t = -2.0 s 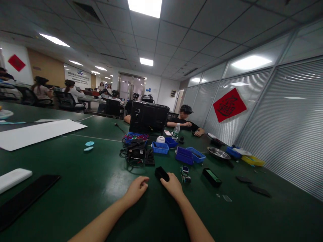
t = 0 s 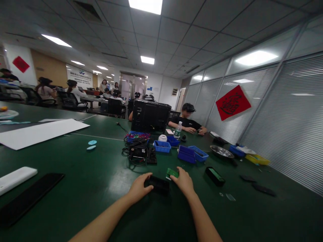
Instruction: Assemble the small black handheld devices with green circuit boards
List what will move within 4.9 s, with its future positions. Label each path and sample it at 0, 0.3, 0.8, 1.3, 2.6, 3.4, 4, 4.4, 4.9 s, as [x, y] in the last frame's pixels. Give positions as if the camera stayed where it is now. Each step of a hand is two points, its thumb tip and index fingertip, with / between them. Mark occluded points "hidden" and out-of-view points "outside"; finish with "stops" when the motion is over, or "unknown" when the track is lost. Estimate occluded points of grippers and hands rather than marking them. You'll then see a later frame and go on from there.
black plastic device casing: [157, 184] [158, 185] [157, 187] [156, 185] [164, 176] [151, 181] [147, 177] [144, 177] [143, 177]
green circuit board with display: [172, 174] [173, 174] [159, 178] [159, 177] [164, 176] hidden hidden hidden hidden
left hand: [151, 188]/[152, 174] [151, 190]/[152, 174] [151, 190]/[152, 176] [151, 190]/[152, 176] [148, 184]/[150, 174] [146, 179]/[149, 174] [144, 184]/[147, 172] [144, 178]/[141, 170] [140, 174]/[139, 173]
right hand: [173, 177]/[177, 169] [175, 178]/[176, 173] [161, 182]/[160, 174] [159, 182]/[159, 174] [165, 181]/[167, 173] [155, 178]/[154, 174] [155, 177]/[154, 175] [159, 175]/[158, 175] [158, 178]/[157, 177]

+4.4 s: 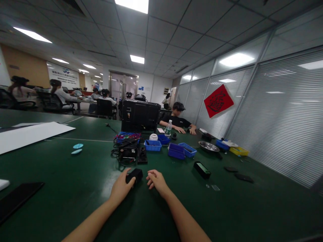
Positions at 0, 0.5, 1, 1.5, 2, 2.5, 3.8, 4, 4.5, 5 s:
black plastic device casing: [134, 177] [132, 176] [130, 174] [127, 175] [96, 167] [69, 163] [127, 176] [141, 176] [149, 173] [171, 167]
left hand: [133, 177]/[130, 169] [129, 174]/[129, 173] [133, 177]/[130, 169] [127, 180]/[127, 169] [98, 170]/[89, 161] [74, 164]/[51, 162] [125, 183]/[124, 172] [140, 184]/[138, 171] [144, 185]/[149, 179] [145, 188]/[148, 183]
right hand: [148, 173]/[148, 173] [147, 176]/[147, 175] [147, 177]/[147, 176] [147, 178]/[147, 177] [147, 178]/[146, 177] [147, 179]/[146, 178] [146, 179]/[146, 178] [148, 177]/[147, 178] [148, 178]/[153, 167] [169, 171]/[176, 165]

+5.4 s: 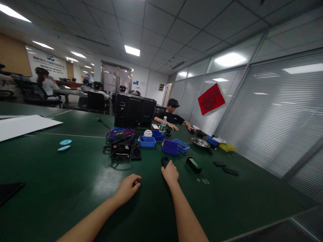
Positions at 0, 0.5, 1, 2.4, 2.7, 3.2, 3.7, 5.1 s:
black plastic device casing: [166, 163] [169, 159] [152, 165] [145, 180] [145, 180] [145, 179] [145, 180] [144, 182]
green circuit board with display: hidden [166, 164] [166, 164] [166, 163] [167, 163] [165, 163] [160, 165] [157, 167]
left hand: [138, 184]/[142, 180] [138, 184]/[142, 180] [138, 184]/[142, 180] [136, 185]/[140, 171] [137, 185]/[140, 172] [137, 184]/[140, 172] [136, 184]/[140, 172] [138, 179]/[139, 174]
right hand: [164, 167]/[171, 161] [169, 162]/[176, 156] [155, 163]/[154, 162] [164, 168]/[168, 167] [165, 166]/[169, 168] [166, 167]/[168, 165] [160, 166]/[166, 161] [157, 171]/[159, 166]

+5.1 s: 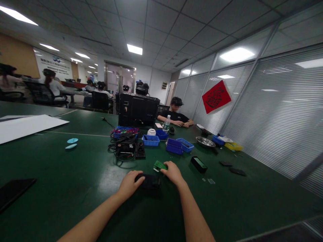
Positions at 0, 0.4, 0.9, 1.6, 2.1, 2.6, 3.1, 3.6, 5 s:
black plastic device casing: [148, 181] [148, 176] [148, 177] [148, 179] [148, 175] [156, 166] [152, 168] [148, 168] [141, 174]
green circuit board with display: [161, 166] [161, 166] [150, 166] [150, 171] [148, 173] [156, 165] [151, 171] hidden hidden
left hand: [143, 178]/[143, 173] [142, 183]/[140, 165] [140, 181]/[142, 168] [141, 181]/[143, 168] [140, 180]/[140, 167] [139, 179]/[140, 167] [140, 178]/[141, 170] [137, 173]/[137, 165] [143, 180]/[141, 166]
right hand: [162, 170]/[163, 165] [163, 171]/[164, 165] [154, 171]/[153, 163] [153, 175]/[152, 168] [153, 172]/[153, 168] [156, 171]/[160, 164] [152, 175]/[156, 168] [152, 174]/[151, 166] [151, 169]/[149, 163]

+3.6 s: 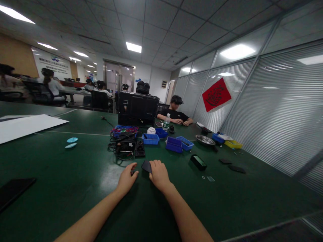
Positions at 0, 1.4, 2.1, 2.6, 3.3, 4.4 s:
black plastic device casing: [147, 167] [141, 173] [132, 170] [96, 164] [69, 158] [77, 164]
left hand: [136, 172]/[137, 164] [143, 179]/[141, 164] [132, 175]/[131, 163] [98, 167]/[93, 159] [72, 162]/[61, 158] [77, 168]/[71, 162]
right hand: [152, 172]/[150, 165] [151, 167]/[149, 161] [152, 170]/[148, 168] [152, 170]/[149, 168] [152, 169]/[149, 167] [155, 165]/[152, 163]

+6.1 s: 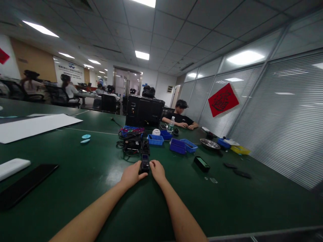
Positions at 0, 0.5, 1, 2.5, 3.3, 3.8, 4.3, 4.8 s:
black plastic device casing: [144, 165] [152, 161] [171, 160] [156, 164] [156, 164] [153, 166] stops
green circuit board with display: hidden hidden hidden [174, 158] [174, 160] [166, 161] [166, 162] [164, 164]
left hand: [146, 175]/[142, 165] [145, 176]/[147, 166] [143, 175]/[145, 169] [143, 174]/[145, 170] [143, 174]/[144, 163] [148, 179]/[151, 166] [148, 179]/[150, 166] [147, 179]/[149, 164]
right hand: [152, 163]/[150, 163] [152, 165]/[158, 158] [173, 164]/[177, 163] [167, 158]/[167, 164] [178, 158]/[180, 159] [169, 164]/[168, 162] [170, 164]/[170, 162] [166, 169]/[168, 164]

